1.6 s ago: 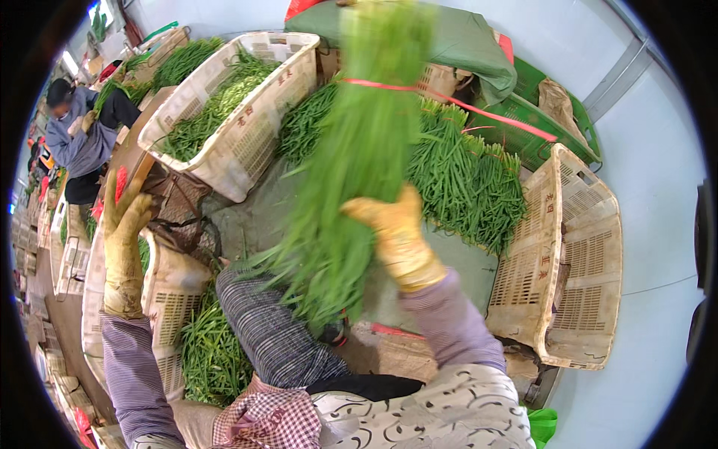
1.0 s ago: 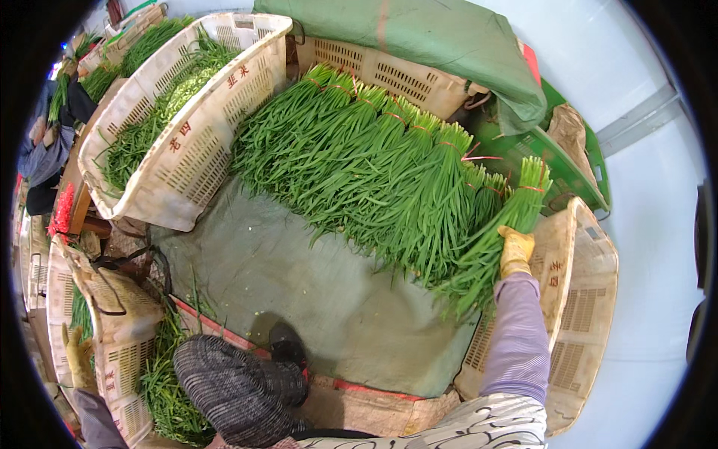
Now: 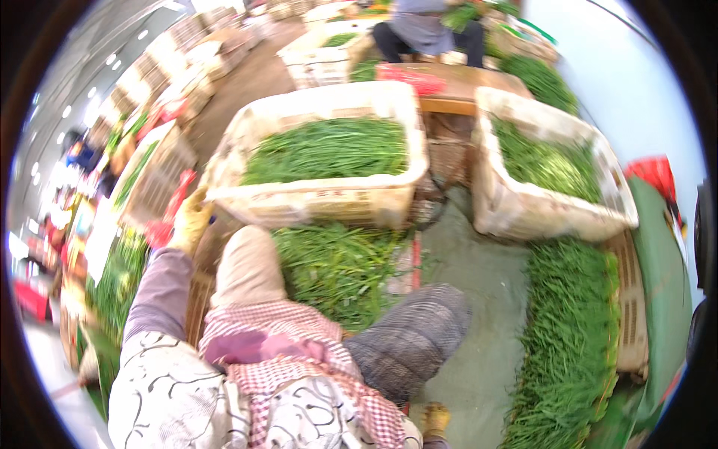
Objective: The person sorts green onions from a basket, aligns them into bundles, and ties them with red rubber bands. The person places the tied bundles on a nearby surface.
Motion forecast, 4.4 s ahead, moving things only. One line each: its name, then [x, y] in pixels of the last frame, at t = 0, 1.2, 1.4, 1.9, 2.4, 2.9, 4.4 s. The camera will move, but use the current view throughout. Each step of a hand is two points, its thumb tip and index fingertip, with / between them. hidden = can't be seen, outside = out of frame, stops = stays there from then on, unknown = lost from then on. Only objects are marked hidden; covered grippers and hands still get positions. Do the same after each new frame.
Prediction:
thin red tie band: hidden hidden hidden hidden [184, 237] [177, 260] hidden
left hand: [211, 206]/[207, 188] [171, 272]/[159, 270] [180, 260]/[169, 257] [191, 253]/[190, 250] [188, 240]/[186, 246] [174, 272]/[176, 276] [203, 196]/[201, 179]
right hand: [433, 402]/[432, 405] [310, 289]/[315, 284] [326, 280]/[329, 275] [315, 291]/[320, 285] [311, 294]/[315, 289] [311, 289]/[314, 285] [291, 263]/[295, 253]

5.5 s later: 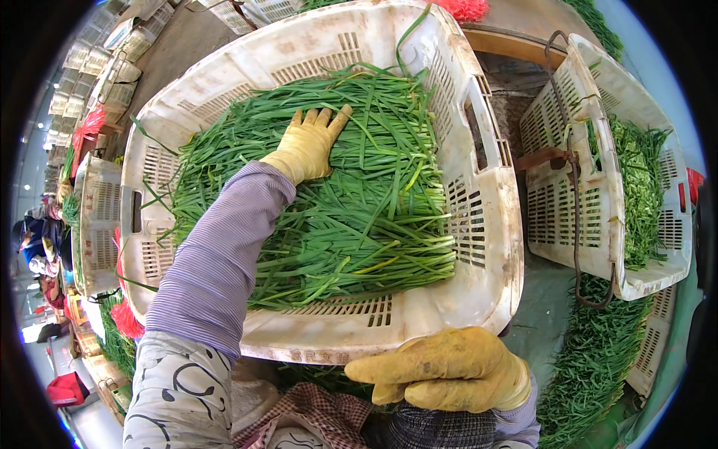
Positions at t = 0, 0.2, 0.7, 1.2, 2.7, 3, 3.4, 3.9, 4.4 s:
loose bunch of green onions: hidden hidden hidden [339, 104] [319, 94] [326, 100] [314, 112] [287, 125] [224, 166]
left hand: [324, 167]/[346, 106] [324, 150]/[347, 109] [319, 191]/[350, 140] [326, 112]/[342, 72] [321, 116]/[313, 88] [314, 129]/[302, 94] [313, 138]/[314, 104] [279, 169]/[267, 123] [185, 195]/[264, 209]
right hand: [409, 400]/[360, 363] [412, 407]/[359, 374] [416, 412]/[361, 379] [430, 425]/[368, 406] [432, 421]/[371, 399] [416, 228]/[403, 188] [329, 78]/[372, 53] [321, 79]/[326, 54] [259, 146]/[254, 100]

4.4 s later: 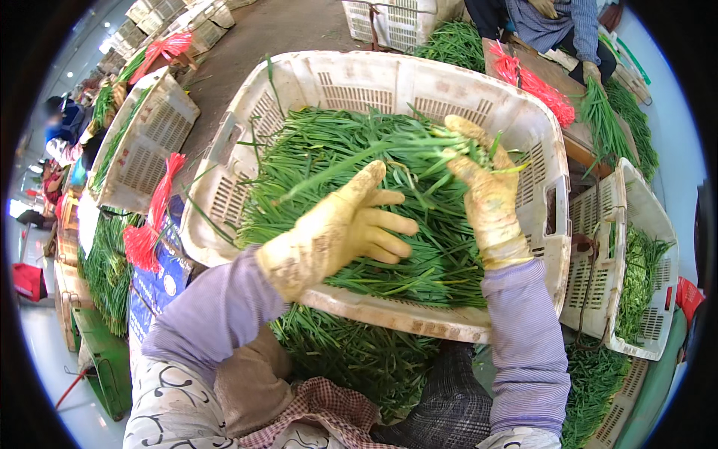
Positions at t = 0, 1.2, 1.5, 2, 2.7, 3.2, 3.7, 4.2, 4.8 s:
loose bunch of green onions: [404, 155] [318, 319] [330, 309] [314, 314] [58, 273] [117, 258] [100, 264] [114, 295] [164, 280]
left hand: [375, 159]/[402, 203] [297, 359]/[327, 325] [308, 385]/[344, 340] [320, 365]/[317, 310] [105, 322]/[98, 312] [150, 280]/[142, 266] [129, 278]/[123, 262] [131, 287]/[122, 265] [135, 244]/[142, 251]
right hand: [446, 159]/[454, 125] [370, 417]/[377, 380] [396, 321]/[376, 292] [309, 346]/[316, 316] [79, 334]/[72, 301] [115, 298]/[118, 276] [95, 295]/[93, 270] [89, 312]/[100, 278] [264, 356]/[262, 333]

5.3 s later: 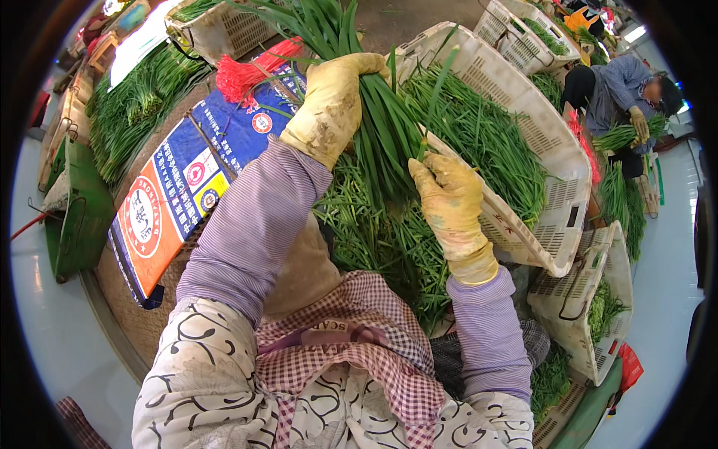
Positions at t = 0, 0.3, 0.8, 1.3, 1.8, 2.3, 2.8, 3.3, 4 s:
loose bunch of green onions: [368, 95] [383, 108] [357, 91] [348, 82] [347, 73] [336, 71] [333, 72] [340, 80] [345, 83]
left hand: [377, 60]/[379, 69] [391, 63]/[394, 68] [337, 38]/[337, 42] [313, 37]/[302, 32] [314, 30]/[295, 24] [293, 28]/[289, 26] [267, 32]/[274, 32] [305, 34]/[295, 29] [285, 36]/[291, 35]
right hand: [412, 166]/[419, 161] [418, 159]/[425, 147] [422, 258]/[424, 234] [431, 180]/[428, 170] [412, 139]/[411, 135] [428, 211]/[429, 205] [406, 170]/[404, 162] [391, 158]/[391, 162] [384, 194]/[400, 176]

